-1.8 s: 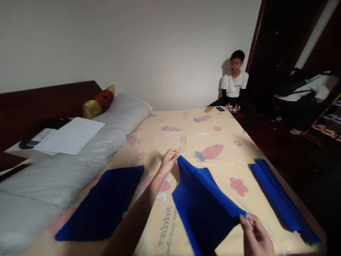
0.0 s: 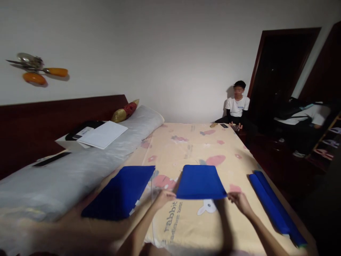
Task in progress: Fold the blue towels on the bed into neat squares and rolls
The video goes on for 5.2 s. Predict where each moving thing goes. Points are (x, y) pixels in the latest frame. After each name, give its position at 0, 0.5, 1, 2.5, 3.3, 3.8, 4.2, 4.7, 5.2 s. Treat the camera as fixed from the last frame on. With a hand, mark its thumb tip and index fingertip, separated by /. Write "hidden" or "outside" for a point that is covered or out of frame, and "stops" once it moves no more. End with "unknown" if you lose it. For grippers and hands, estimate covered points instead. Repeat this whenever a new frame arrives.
blue towel: (201, 182) (202, 195) stops
left hand: (179, 198)/(177, 198) (177, 223)/(177, 224) (199, 206)/(202, 195) (184, 213)/(183, 200) (198, 203)/(199, 191) (195, 202)/(196, 191) (182, 202)/(184, 191) (194, 189)/(196, 180) (195, 179)/(197, 171)
right hand: (228, 195)/(230, 202) (231, 223)/(236, 228) (206, 210)/(201, 199) (217, 213)/(219, 201) (200, 204)/(198, 194) (203, 203)/(202, 194) (215, 203)/(217, 192) (205, 190)/(204, 182) (202, 182)/(201, 174)

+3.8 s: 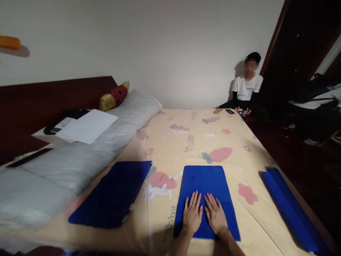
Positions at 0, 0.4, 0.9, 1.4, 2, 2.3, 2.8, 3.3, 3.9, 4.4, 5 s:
blue towel: (205, 198) (205, 198) (204, 197) (204, 197) (204, 199) (205, 194) (206, 201) (206, 202) (206, 209) stops
left hand: (198, 205)/(198, 193) (182, 208)/(184, 195) (196, 190)/(198, 179) (197, 178)/(199, 169) (191, 171)/(189, 163) (204, 198)/(205, 186) (173, 244)/(185, 230) (176, 232)/(179, 230) (173, 243)/(175, 245) (170, 237)/(175, 233) (185, 238)/(184, 236)
right hand: (207, 207)/(206, 195) (221, 207)/(223, 194) (209, 190)/(208, 180) (205, 180)/(204, 171) (216, 174)/(217, 167) (207, 200)/(204, 188) (238, 244)/(228, 233) (237, 241)/(233, 238) (244, 248)/(239, 245) (241, 237)/(234, 225) outside/(201, 251)

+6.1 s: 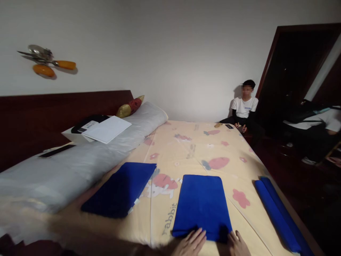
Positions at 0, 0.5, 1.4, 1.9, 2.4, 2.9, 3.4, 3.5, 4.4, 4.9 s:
left hand: (198, 251)/(205, 240) (193, 253)/(201, 240) (172, 233)/(177, 233) (174, 227)/(179, 221) (189, 230)/(192, 222) (184, 230)/(188, 224) (186, 226)/(192, 221) (180, 222)/(185, 218) (196, 232)/(203, 221) (194, 226)/(200, 214)
right hand: (228, 243)/(225, 243) (217, 253)/(210, 243) (232, 239)/(229, 240) (229, 231)/(223, 224) (213, 230)/(214, 227) (222, 229)/(221, 229) (218, 232)/(213, 224) (225, 231)/(221, 224) (207, 232)/(203, 220) (209, 229)/(206, 216)

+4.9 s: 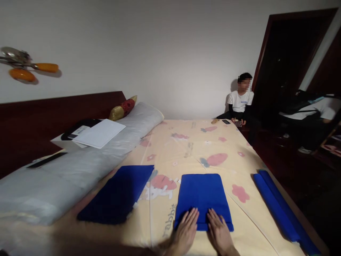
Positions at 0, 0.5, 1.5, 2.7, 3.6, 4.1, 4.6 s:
left hand: (194, 225)/(200, 213) (179, 218)/(182, 205) (178, 236)/(189, 227) (178, 227)/(185, 222) (196, 226)/(200, 213) (197, 221)/(203, 208) (184, 219)/(188, 210)
right hand: (209, 226)/(206, 214) (220, 217)/(219, 206) (227, 237)/(217, 228) (227, 228)/(221, 222) (206, 225)/(202, 214) (205, 225)/(201, 212) (228, 213)/(224, 207)

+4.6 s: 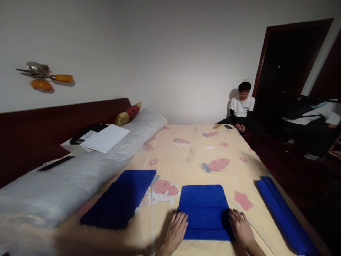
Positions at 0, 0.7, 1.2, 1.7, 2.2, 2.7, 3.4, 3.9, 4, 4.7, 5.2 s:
left hand: (186, 226)/(189, 217) (179, 240)/(190, 228) (177, 239)/(184, 231) (193, 235)/(199, 225) (199, 240)/(205, 227) (195, 235)/(202, 222) (200, 229)/(204, 216) (197, 226)/(202, 214) (203, 226)/(207, 213) (203, 223)/(205, 211) (184, 233)/(190, 223)
right hand: (231, 221)/(226, 214) (227, 236)/(221, 233) (233, 242)/(224, 234) (212, 238)/(205, 227) (208, 234)/(204, 231) (210, 232)/(207, 222) (205, 227)/(202, 217) (216, 219)/(214, 211) (210, 221)/(207, 211) (208, 222)/(204, 212) (227, 227)/(222, 219)

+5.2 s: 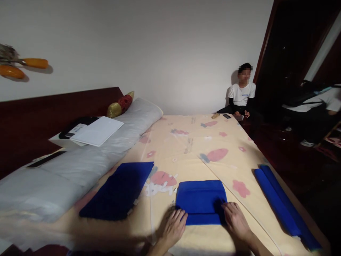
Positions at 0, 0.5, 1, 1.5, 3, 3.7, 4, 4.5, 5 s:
left hand: (183, 221)/(188, 212) (180, 222)/(187, 212) (200, 221)/(203, 207) (197, 221)/(201, 210) (190, 205)/(190, 196) (180, 227)/(190, 213) (183, 213)/(189, 203) (199, 216)/(202, 204) (182, 211)/(183, 200)
right hand: (224, 215)/(220, 207) (224, 217)/(220, 215) (208, 219)/(202, 208) (208, 217)/(204, 210) (211, 203)/(211, 195) (220, 221)/(214, 211) (219, 211)/(214, 205) (204, 215)/(199, 205) (222, 204)/(222, 197)

